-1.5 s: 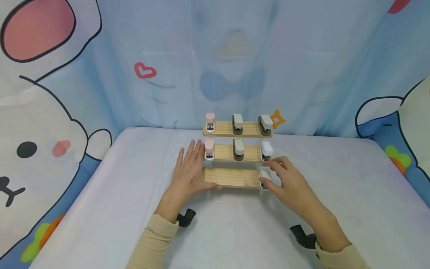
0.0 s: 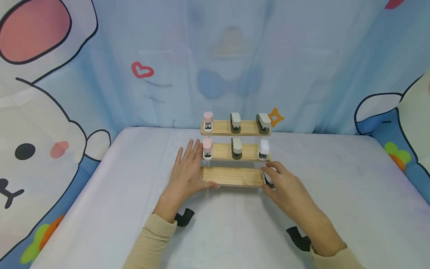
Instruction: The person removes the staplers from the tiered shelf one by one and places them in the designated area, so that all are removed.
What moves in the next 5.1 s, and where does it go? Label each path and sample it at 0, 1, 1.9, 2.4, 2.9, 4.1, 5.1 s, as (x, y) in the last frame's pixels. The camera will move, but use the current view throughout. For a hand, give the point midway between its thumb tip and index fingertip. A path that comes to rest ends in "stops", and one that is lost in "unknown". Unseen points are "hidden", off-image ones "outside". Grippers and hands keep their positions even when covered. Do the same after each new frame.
white mini stapler: (268, 179) (290, 165) (292, 167) (291, 168) stops
right hand: (272, 176) (293, 162) (296, 165) (297, 166) (299, 167) (292, 147) (269, 150)

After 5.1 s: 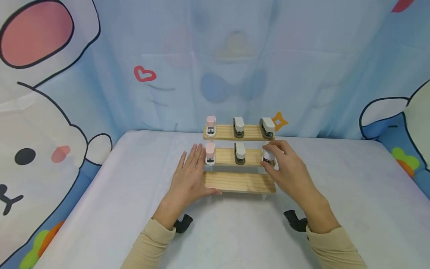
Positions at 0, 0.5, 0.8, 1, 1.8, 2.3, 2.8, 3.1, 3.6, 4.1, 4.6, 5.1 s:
white mini stapler: (269, 157) (271, 157) (271, 157) (272, 157) (287, 159) (304, 160) (314, 163) (317, 167) (317, 171) (317, 175) stops
right hand: (273, 155) (276, 156) (276, 155) (277, 155) (290, 156) (307, 156) (317, 160) (319, 163) (319, 169) (321, 172) (322, 172) (320, 165)

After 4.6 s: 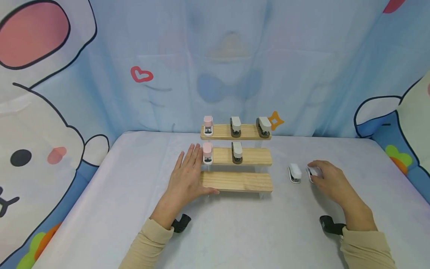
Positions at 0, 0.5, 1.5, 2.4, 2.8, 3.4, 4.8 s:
cream and dark gray mini stapler: (237, 153) (237, 153) (237, 153) (237, 153) (237, 153) (238, 154) (247, 157)
right hand: (318, 170) (316, 163) (290, 152) (257, 151) (246, 153) (244, 154) (255, 156)

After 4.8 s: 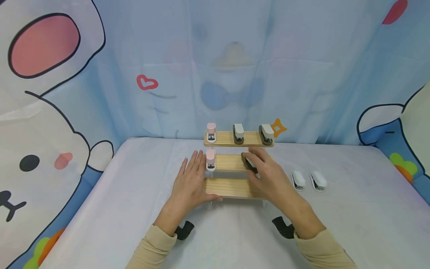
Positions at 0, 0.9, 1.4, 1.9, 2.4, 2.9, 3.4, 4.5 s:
cream and dark gray mini stapler: (250, 163) (276, 164) (295, 163) (312, 164) (327, 165) (335, 168) (339, 172) (336, 180)
right hand: (258, 162) (282, 164) (301, 162) (318, 163) (332, 164) (339, 167) (342, 171) (342, 179)

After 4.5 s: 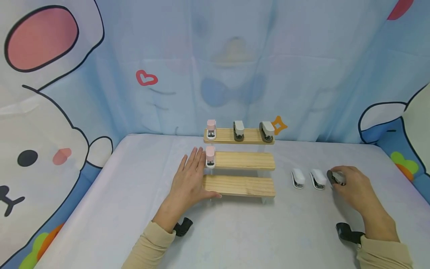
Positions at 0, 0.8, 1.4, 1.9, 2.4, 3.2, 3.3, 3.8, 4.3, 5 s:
right hand: (342, 178) (343, 169) (327, 161) (307, 161) (287, 161) (252, 162) (250, 162) (235, 157) (224, 157) (221, 156)

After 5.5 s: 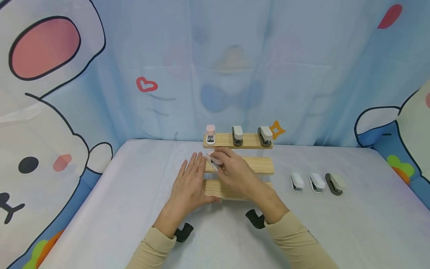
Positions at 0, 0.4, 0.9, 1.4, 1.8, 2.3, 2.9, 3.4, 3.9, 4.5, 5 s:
pink mini stapler: (215, 161) (215, 162) (222, 161) (236, 163) (237, 163) (237, 164) (248, 164) (258, 165) (269, 167) (289, 172) (299, 183)
right hand: (226, 160) (224, 161) (231, 161) (245, 162) (246, 163) (247, 163) (257, 163) (268, 164) (277, 167) (294, 172) (304, 179)

